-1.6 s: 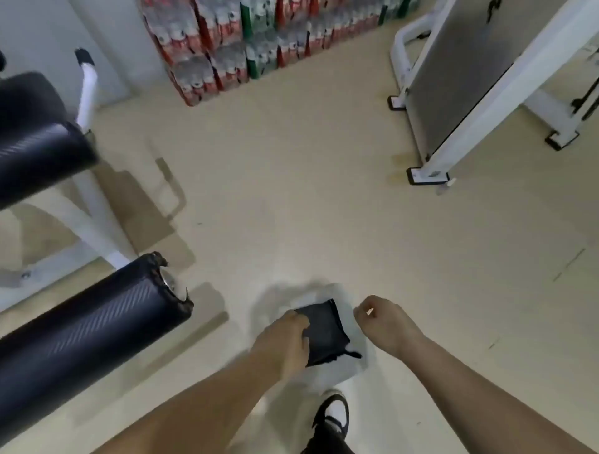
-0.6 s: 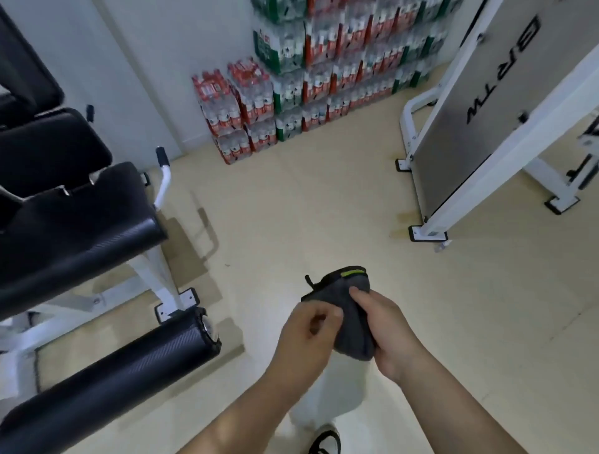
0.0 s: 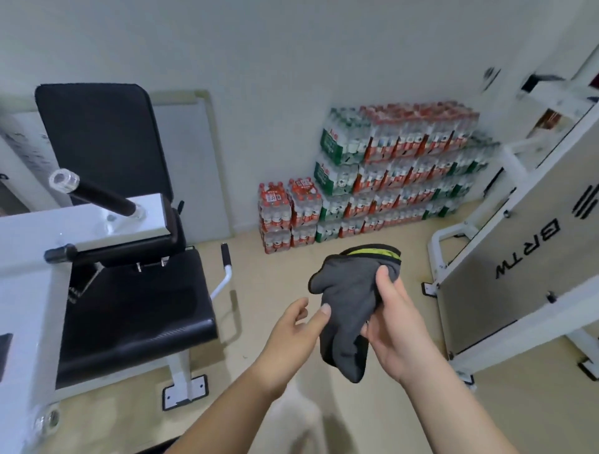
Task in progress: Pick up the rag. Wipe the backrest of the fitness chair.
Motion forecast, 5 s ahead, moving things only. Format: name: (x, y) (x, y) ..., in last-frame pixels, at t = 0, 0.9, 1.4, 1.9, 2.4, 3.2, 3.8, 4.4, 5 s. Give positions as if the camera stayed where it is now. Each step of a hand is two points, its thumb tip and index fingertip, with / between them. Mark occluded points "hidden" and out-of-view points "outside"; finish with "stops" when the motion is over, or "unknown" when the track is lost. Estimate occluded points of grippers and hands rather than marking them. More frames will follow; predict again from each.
dark gray rag with green trim: (351, 304) (308, 177) (217, 112) (123, 99) (101, 84) (85, 78) (91, 71) (92, 71) (128, 70)
left hand: (325, 302)/(310, 293) (323, 190)/(308, 154) (225, 122)/(210, 101) (135, 99)/(109, 96) (114, 86)/(91, 82) (100, 79)/(80, 79) (95, 68)/(83, 74) (94, 71)/(86, 74) (132, 73)/(125, 67)
right hand: (381, 267)/(364, 259) (301, 162)/(293, 165) (218, 100)/(213, 110) (144, 69)/(142, 75) (122, 86)/(129, 83) (121, 83)/(131, 80) (116, 76)/(125, 83) (129, 80)/(141, 92) (141, 93)/(136, 91)

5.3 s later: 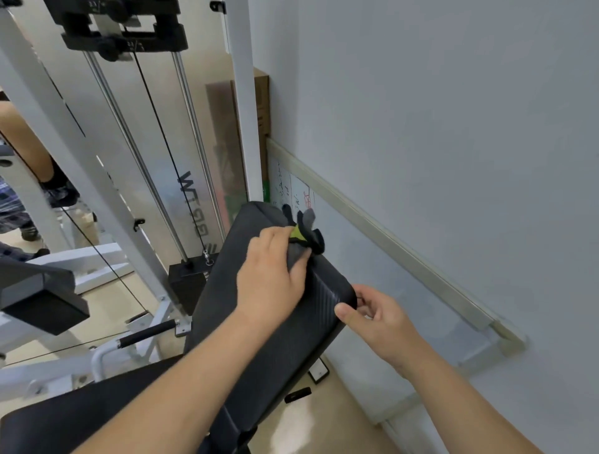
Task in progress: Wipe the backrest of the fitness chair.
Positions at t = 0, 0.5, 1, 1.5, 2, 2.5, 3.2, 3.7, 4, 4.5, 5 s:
dark gray rag with green trim: (302, 239) (262, 270) (250, 260) (224, 249) (229, 246) (200, 302) (203, 302) (250, 315) (279, 360) (267, 328) (252, 352)
left hand: (303, 252)/(292, 231) (271, 284)/(255, 272) (260, 277)/(245, 263) (231, 260)/(215, 253) (235, 263)/(224, 250) (205, 312)/(195, 308) (211, 306)/(199, 305) (261, 322)/(246, 312) (287, 375)/(271, 357) (277, 342)/(261, 326) (257, 357)/(245, 345)
right hand: (337, 307)/(332, 296) (329, 275)/(348, 303) (278, 238)/(298, 233) (269, 235)/(286, 237) (256, 259)/(258, 236) (233, 304)/(238, 289) (238, 300)/(244, 295) (304, 271)/(308, 248) (317, 290)/(333, 264) (310, 348)/(315, 339) (315, 343)/(317, 339)

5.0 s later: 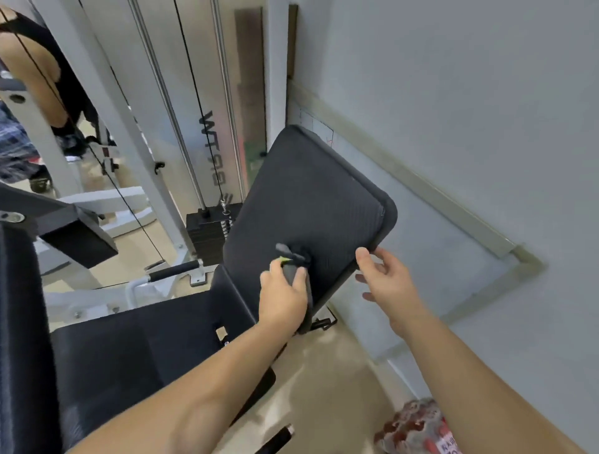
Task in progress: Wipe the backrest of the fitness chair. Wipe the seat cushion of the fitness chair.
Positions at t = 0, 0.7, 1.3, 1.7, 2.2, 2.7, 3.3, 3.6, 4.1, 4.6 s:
dark gray rag with green trim: (293, 264) (290, 317) (263, 333) (272, 258) (253, 136) (235, 213) (219, 230) (223, 297) (228, 289) (231, 316)
left hand: (299, 267)/(285, 260) (289, 348)/(294, 339) (267, 367)/(282, 358) (269, 259)/(262, 247) (256, 129)/(251, 122) (242, 200)/(244, 217) (220, 226)/(224, 238) (226, 296)/(225, 299) (236, 291)/(224, 287) (235, 317)/(229, 314)
right hand: (359, 248)/(359, 247) (386, 325)/(378, 323) (362, 319)/(354, 328) (323, 206)/(319, 217) (274, 127)/(283, 137) (263, 134)/(276, 134) (223, 211)/(234, 210) (212, 256)/(216, 252) (213, 262)/(221, 255) (214, 268)/(223, 261)

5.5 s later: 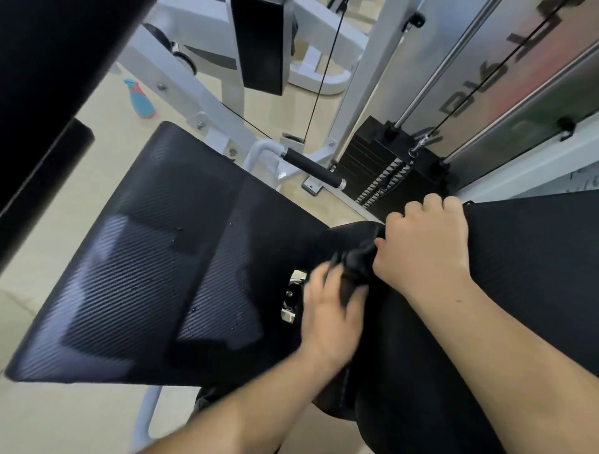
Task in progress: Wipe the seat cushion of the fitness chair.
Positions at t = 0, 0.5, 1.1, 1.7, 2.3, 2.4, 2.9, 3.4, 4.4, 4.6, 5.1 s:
dark gray rag with green trim: (352, 269) (303, 309) (202, 292) (191, 307) (159, 290) (139, 279) (194, 292) (262, 225) (195, 199) (198, 240) (244, 215)
left hand: (359, 286)/(348, 266) (309, 322)/(299, 320) (196, 320)/(191, 292) (177, 331)/(176, 306) (140, 312)/(143, 290) (132, 306)/(125, 283) (184, 313)/(186, 285) (252, 249)/(260, 222) (183, 220)/(183, 191) (202, 273)/(196, 240) (244, 237)/(241, 205)
right hand: (379, 238)/(400, 228) (376, 242)/(401, 228) (305, 329)/(310, 323) (296, 332)/(308, 319) (290, 330)/(304, 324) (292, 329)/(305, 322) (288, 327)/(304, 320) (328, 235)/(332, 234) (323, 245)/(332, 242) (322, 245)/(331, 242) (326, 229)/(328, 231)

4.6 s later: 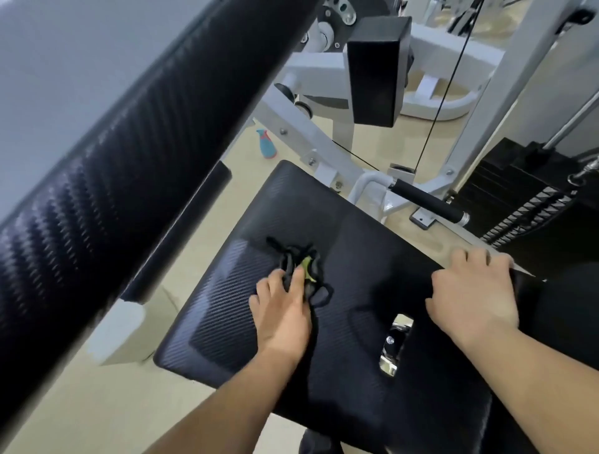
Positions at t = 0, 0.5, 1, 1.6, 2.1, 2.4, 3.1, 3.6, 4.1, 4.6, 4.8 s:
dark gray rag with green trim: (300, 269) (346, 248) (419, 253) (281, 228) (330, 173) (381, 204) (351, 198) (271, 267) (225, 275) (280, 358) (314, 379)
left hand: (301, 302)/(299, 268) (345, 270)/(343, 237) (403, 279)/(419, 252) (285, 251)/(273, 225) (335, 186)/(329, 179) (380, 218)/(373, 209) (338, 209)/(351, 189) (253, 292)/(265, 264) (209, 267)/(206, 266) (265, 394)/(275, 361) (299, 377)/(316, 362)
right hand: (435, 291)/(448, 288) (441, 272)/(445, 275) (435, 263)/(445, 262) (428, 266)/(434, 268) (437, 259)/(441, 262) (452, 258)/(457, 257) (411, 252)/(429, 258) (303, 303)/(319, 265) (300, 313)/(327, 274) (328, 408)/(340, 378) outside/(338, 433)

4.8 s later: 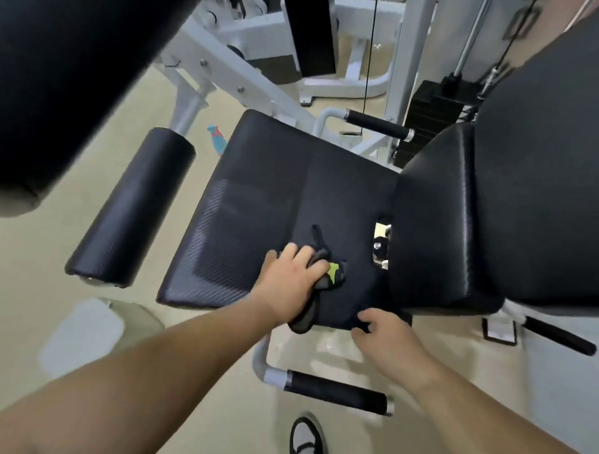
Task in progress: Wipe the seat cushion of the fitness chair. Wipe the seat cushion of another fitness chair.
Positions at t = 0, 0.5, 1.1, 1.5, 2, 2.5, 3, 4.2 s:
dark gray rag with green trim: (320, 279) (302, 323) (387, 342) (196, 271) (267, 343) outside outside outside
left hand: (306, 282)/(318, 264) (266, 340)/(298, 318) (360, 337)/(388, 339) (184, 276)/(182, 252) (261, 364)/(268, 339) outside outside outside
right hand: (354, 328)/(354, 315) (346, 403)/(339, 376) (347, 404)/(349, 385) (340, 401)/(337, 388) (340, 394)/(340, 441) outside outside outside

